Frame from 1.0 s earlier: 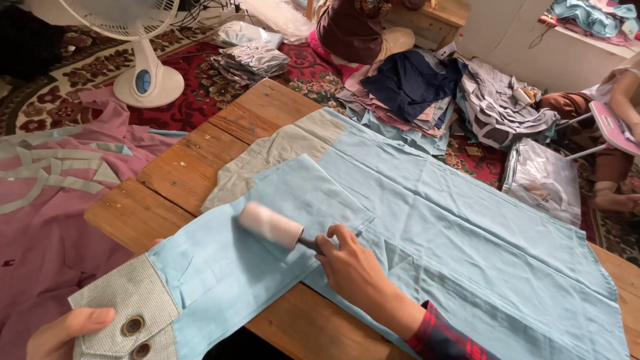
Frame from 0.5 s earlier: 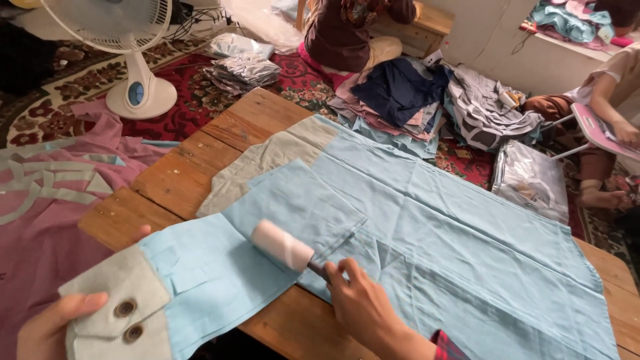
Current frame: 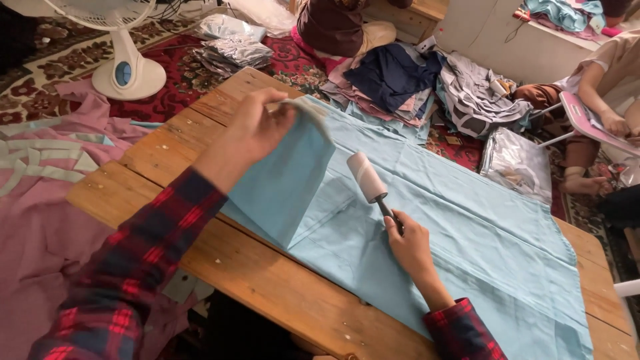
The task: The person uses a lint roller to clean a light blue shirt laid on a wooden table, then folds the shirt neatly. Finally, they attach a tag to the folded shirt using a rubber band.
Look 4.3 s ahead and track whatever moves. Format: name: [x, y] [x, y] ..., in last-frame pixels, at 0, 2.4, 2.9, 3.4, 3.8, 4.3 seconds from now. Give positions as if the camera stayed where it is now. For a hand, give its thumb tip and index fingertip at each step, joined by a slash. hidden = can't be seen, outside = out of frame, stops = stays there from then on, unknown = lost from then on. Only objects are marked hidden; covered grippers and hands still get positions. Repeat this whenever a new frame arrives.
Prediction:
lint roller with gray handle: [373, 188] outside outside [627, 300] [570, 241] outside
light blue shirt: [400, 220] [349, 208] [330, 255] [339, 255] [342, 249] [343, 249]
right hand: [387, 219]/[387, 212] outside outside [604, 341]/[612, 343] [559, 284]/[568, 286] [624, 350]/outside

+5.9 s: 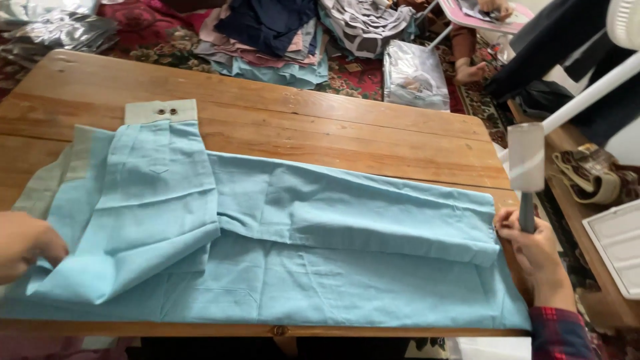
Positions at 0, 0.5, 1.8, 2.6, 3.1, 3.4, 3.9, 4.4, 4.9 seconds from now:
lint roller with gray handle: [526, 175] [496, 167] [371, 214] [468, 205] [380, 170] [338, 203] [281, 160] [272, 156] [153, 150]
light blue shirt: [265, 235] [259, 246] [278, 229] [278, 238] [281, 235] stops
left hand: [19, 246]/[45, 260] [99, 160]/[108, 135] [112, 152]/[103, 145] [191, 157]/[192, 101] [212, 163]/[226, 148] [135, 156]/[135, 144] [116, 142]/[106, 144] [109, 139]/[101, 146] [105, 135]/[101, 139]
right hand: [496, 236]/[516, 235] [488, 220]/[507, 224] [406, 246]/[425, 230] [462, 251]/[468, 223] [426, 199]/[405, 182] [395, 203]/[370, 190] [337, 178]/[310, 166] [323, 173]/[301, 164] [212, 161]/[195, 147]

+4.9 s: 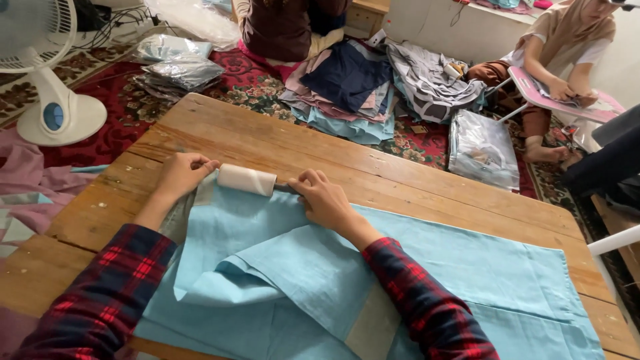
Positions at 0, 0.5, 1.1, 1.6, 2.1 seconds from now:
lint roller with gray handle: [256, 182] [383, 237] [444, 273] [572, 289] [569, 286]
light blue shirt: [350, 285] [350, 284] [335, 279] [348, 280] [361, 296]
left hand: [217, 162]/[211, 164] [219, 163]/[211, 167] [227, 151]/[216, 155] [308, 256]/[321, 215] [318, 221]/[345, 218]
right hand: [300, 200]/[290, 185] [426, 278]/[416, 255] [491, 330]/[487, 294] [586, 343]/[594, 318] [584, 338]/[591, 313]

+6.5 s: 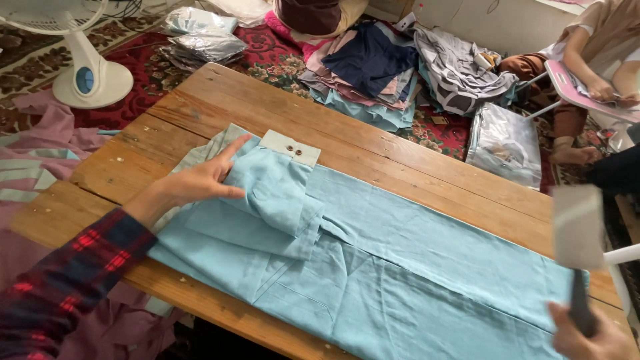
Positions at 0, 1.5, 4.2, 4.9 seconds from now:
lint roller with gray handle: [578, 250] [328, 96] outside outside
left hand: [245, 191]/[244, 129] [264, 147]/[271, 126] unknown
right hand: [528, 297]/[533, 318] [310, 158]/[326, 159] outside outside

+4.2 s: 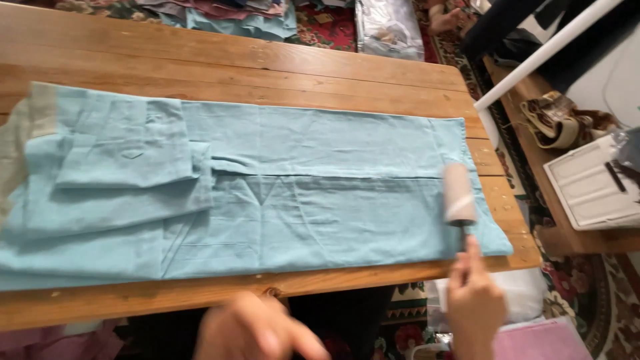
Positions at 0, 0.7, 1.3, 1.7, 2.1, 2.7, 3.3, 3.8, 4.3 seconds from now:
lint roller with gray handle: [460, 205] [565, 247] [546, 223] outside [586, 272] [623, 212] [486, 206] [447, 193] [455, 161]
light blue shirt: [245, 185] [245, 185] [287, 187] [319, 197] [304, 199] [277, 200] [284, 192] [281, 185] [281, 185]
right hand: [455, 272]/[464, 246] [512, 276]/[514, 290] [490, 252]/[498, 271] [523, 256]/[532, 281] [484, 271]/[501, 289] [507, 228]/[521, 244] [458, 262]/[474, 263] [470, 231]/[471, 223] [464, 195]/[470, 191]

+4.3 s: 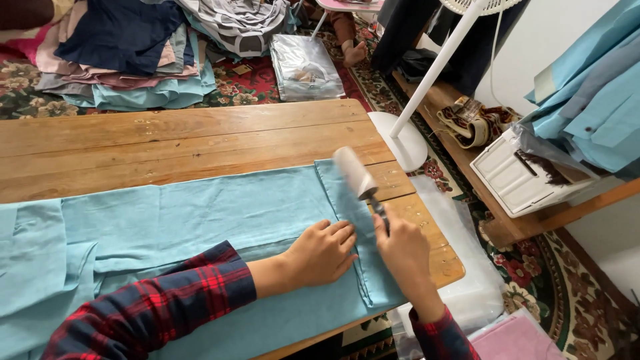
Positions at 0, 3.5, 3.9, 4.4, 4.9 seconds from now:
lint roller with gray handle: [362, 184] [338, 200] [224, 166] [210, 165] [133, 174]
light blue shirt: [180, 255] [97, 275] [128, 280] [127, 282] [136, 278]
left hand: [355, 257]/[354, 236] outside outside outside outside
right hand: [376, 216]/[385, 210] [353, 235]/[349, 218] [270, 181]/[254, 171] [251, 181]/[239, 170] [187, 187]/[171, 177]

